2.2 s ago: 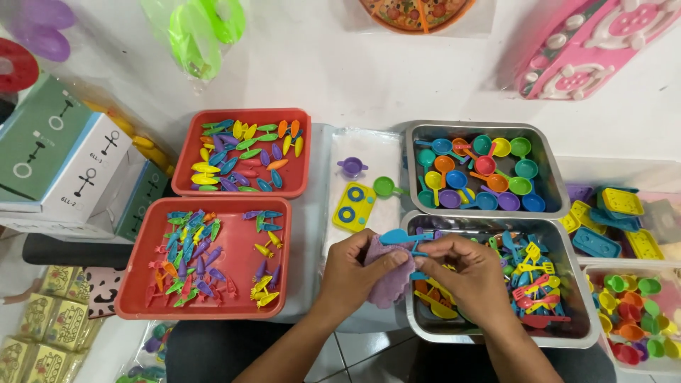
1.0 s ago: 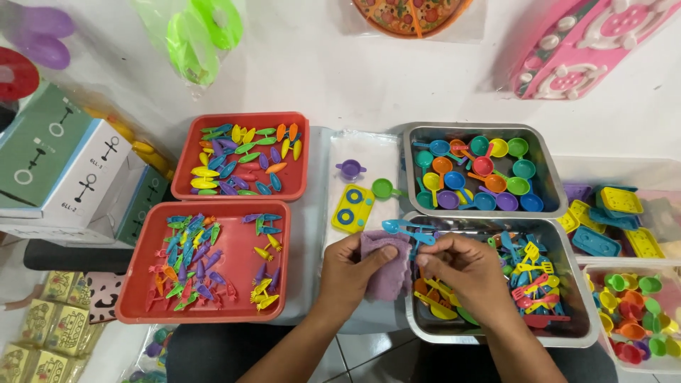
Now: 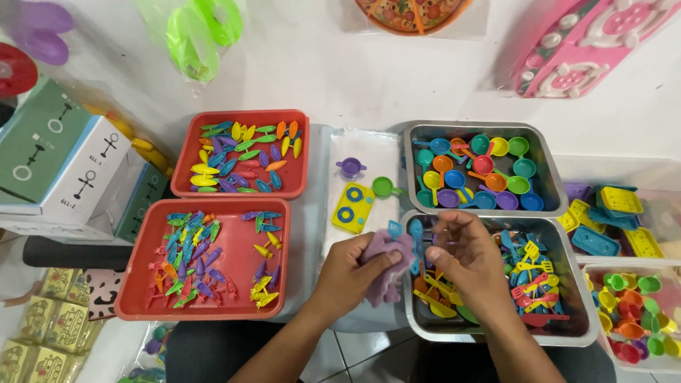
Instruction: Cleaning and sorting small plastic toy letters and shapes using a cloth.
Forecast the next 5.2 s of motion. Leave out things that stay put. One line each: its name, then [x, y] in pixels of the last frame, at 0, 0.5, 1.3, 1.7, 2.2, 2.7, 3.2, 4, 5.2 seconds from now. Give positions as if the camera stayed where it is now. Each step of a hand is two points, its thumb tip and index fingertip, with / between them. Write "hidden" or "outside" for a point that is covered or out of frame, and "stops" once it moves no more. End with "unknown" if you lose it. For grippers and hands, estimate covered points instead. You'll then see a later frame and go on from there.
purple cleaning cloth: [387, 266] [390, 270] [394, 264] [396, 265] [411, 284] [396, 267] [400, 273] [401, 259] [364, 236]
blue toy cutlery set: [410, 239] [431, 259] [441, 257] [431, 258] [423, 255] [419, 240] [414, 244] [440, 230] [456, 209]
left hand: [394, 258]/[398, 255] [400, 273]/[403, 262] [358, 224]/[401, 237] [364, 232]/[412, 235] [389, 262]/[414, 248] [408, 259]/[402, 258] [409, 265]/[405, 249] [385, 247]/[397, 236] [359, 233]/[351, 217]
right hand: [430, 257]/[436, 225] [435, 250]/[433, 243] [454, 228]/[455, 232] [448, 237]/[447, 232] [432, 242]/[432, 235] [422, 257]/[423, 246] [421, 259]/[426, 249] [464, 234]/[469, 227] [468, 229]/[469, 223]

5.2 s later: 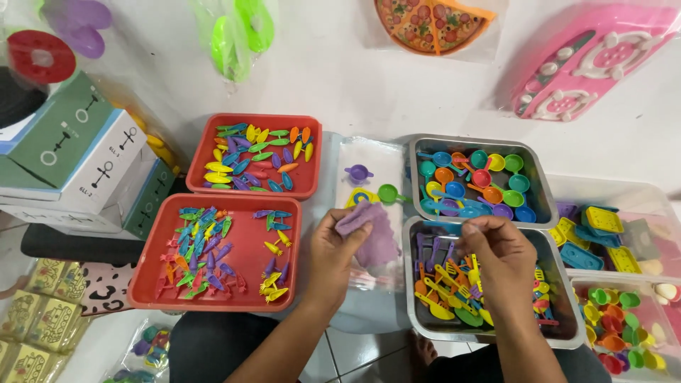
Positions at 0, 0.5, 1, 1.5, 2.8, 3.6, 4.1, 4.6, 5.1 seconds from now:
purple cleaning cloth: [370, 234] [351, 236] [401, 261] [442, 243] [440, 211] [418, 239] [411, 238] [404, 230] [389, 240]
blue toy cutlery set: [455, 213] [370, 215] stops
red toy vegetable pair: [260, 169] [260, 169] [260, 169] [260, 169] [359, 194] [396, 241] [391, 241] [383, 235] [383, 239]
left hand: [366, 231]/[359, 216] [360, 229]/[340, 210] [380, 264]/[359, 251] [326, 210]/[324, 204] [356, 199]/[351, 189] [395, 253]/[395, 239] [394, 252]/[386, 239] [391, 243]/[391, 240] [375, 232]/[390, 244]
right hand: [466, 232]/[466, 226] [404, 205]/[396, 183] [436, 235]/[431, 243] [455, 240]/[447, 229] [449, 224]/[448, 213] [410, 254]/[412, 234] [403, 259]/[399, 228] [410, 248]/[405, 224] [400, 251]/[393, 228]

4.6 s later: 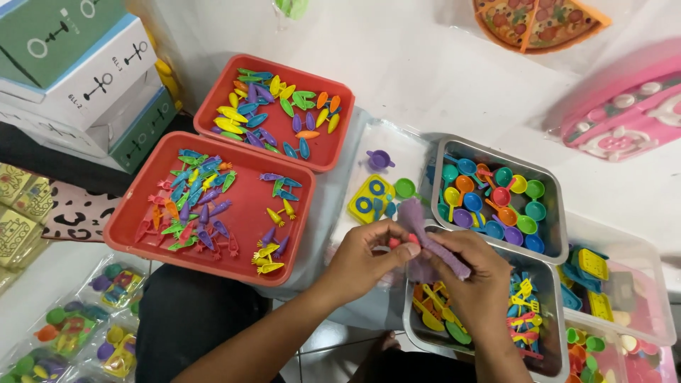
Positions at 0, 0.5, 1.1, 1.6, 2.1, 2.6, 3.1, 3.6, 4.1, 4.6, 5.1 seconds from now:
purple cleaning cloth: [428, 242] [411, 250] [417, 264] [414, 261] [420, 257] [424, 247] [435, 251] [436, 255] [433, 250] [427, 257] [428, 262]
red toy vegetable pair: [403, 242] [404, 246] [398, 251] [405, 248] [412, 245] [402, 223] [441, 239] [436, 234] [437, 236] [426, 241] [439, 242]
left hand: [413, 253]/[412, 250] [398, 237]/[410, 254] [394, 234]/[414, 260] [399, 239]/[406, 257] [408, 262]/[418, 253] [402, 241]/[400, 215] [400, 269]/[429, 215] [400, 253]/[421, 210] [401, 251]/[425, 209] [414, 257]/[410, 218] [413, 262]/[419, 231]
right hand: [429, 262]/[431, 236] [419, 263]/[419, 237] [421, 257]/[419, 244] [419, 255]/[422, 237] [430, 259]/[427, 241] [437, 248]/[436, 233] [429, 259]/[447, 232] [440, 251]/[445, 238] [434, 258]/[444, 237] [430, 264]/[437, 243] [426, 263]/[432, 247]

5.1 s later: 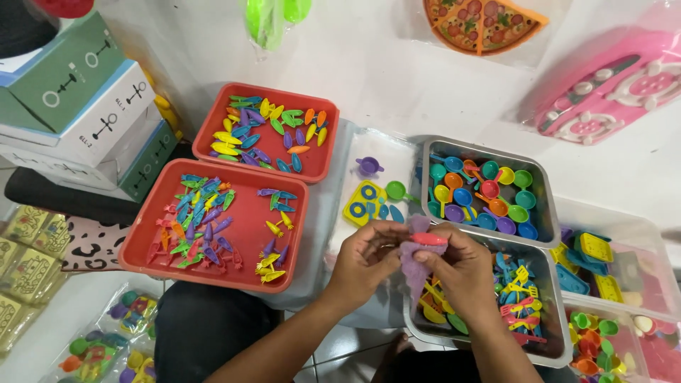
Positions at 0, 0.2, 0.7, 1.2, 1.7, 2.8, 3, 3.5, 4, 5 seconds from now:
purple cleaning cloth: [417, 259] [418, 263] [427, 256] [461, 234] [454, 221] [443, 232] [443, 232] [442, 232] [449, 229] [404, 250]
red toy vegetable pair: [428, 239] [430, 251] [412, 228] [394, 217] [379, 208] stops
yellow toy vegetable pair: [204, 199] [204, 199] [204, 199] hidden hidden hidden hidden hidden [385, 214] hidden
left hand: [402, 258]/[404, 229] [398, 262]/[409, 243] [402, 241]/[403, 226] [386, 208]/[384, 202] [266, 200]/[262, 189] [218, 206]/[221, 184] [213, 205]/[215, 178] [214, 193]/[215, 179] [378, 229]/[375, 206] [399, 244]/[399, 234]
right hand: [416, 259]/[420, 244] [418, 267]/[423, 250] [430, 251]/[430, 232] [487, 227]/[468, 208] [471, 216]/[467, 208] [456, 228]/[448, 214] [456, 228]/[447, 215] [454, 226]/[446, 213] [469, 227]/[457, 208] [416, 249]/[409, 229]

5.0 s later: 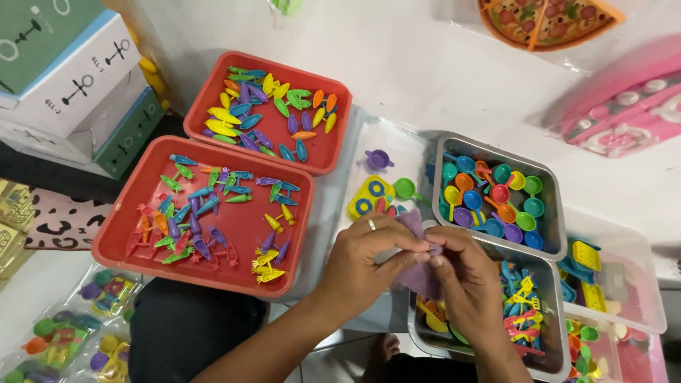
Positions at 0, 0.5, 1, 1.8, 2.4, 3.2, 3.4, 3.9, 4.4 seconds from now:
purple cleaning cloth: [419, 261] [428, 258] [419, 259] [438, 281] [435, 260] [429, 253] [426, 248] [444, 235] [430, 260]
yellow toy vegetable pair: hidden hidden [426, 253] [428, 252] [433, 238] [424, 234] [423, 240] [426, 235] [421, 250]
left hand: [421, 260]/[423, 250] [421, 261]/[421, 252] [422, 261]/[422, 254] [422, 272]/[428, 253] [416, 258]/[422, 248] [415, 254]/[415, 240] [419, 259]/[414, 241] [415, 250]/[418, 222] [421, 261]/[411, 218]
right hand: [431, 261]/[427, 239] [433, 265]/[452, 241] [429, 266]/[430, 237] [428, 261]/[444, 260] [442, 248]/[442, 224] [434, 301]/[434, 219] [425, 290]/[421, 228] [456, 261]/[439, 233] [439, 275]/[426, 243]

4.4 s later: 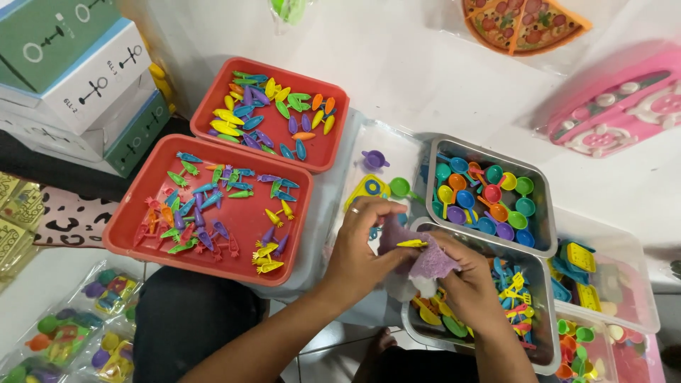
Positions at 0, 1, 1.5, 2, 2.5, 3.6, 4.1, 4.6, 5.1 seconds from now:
purple cleaning cloth: [421, 255] [426, 245] [416, 244] [413, 250] [412, 256] [396, 212] [421, 228] [406, 234] [410, 237]
yellow toy vegetable pair: [412, 244] [443, 227] [426, 228] [421, 229] [435, 234] hidden hidden [396, 187] [396, 187]
left hand: [412, 254]/[402, 213] [384, 227]/[402, 227] [405, 248]/[412, 233] [401, 247]/[408, 234] [405, 245]/[409, 244] [387, 221]/[388, 207] [388, 231]/[399, 206] [393, 246]/[407, 218] [390, 241]/[412, 214]
right hand: [432, 271]/[418, 240] [440, 250]/[442, 228] [432, 259]/[431, 230] [426, 270]/[422, 233] [429, 242]/[432, 228] [430, 239]/[425, 207] [430, 249]/[438, 224] [398, 259]/[417, 227] [406, 270]/[406, 256]

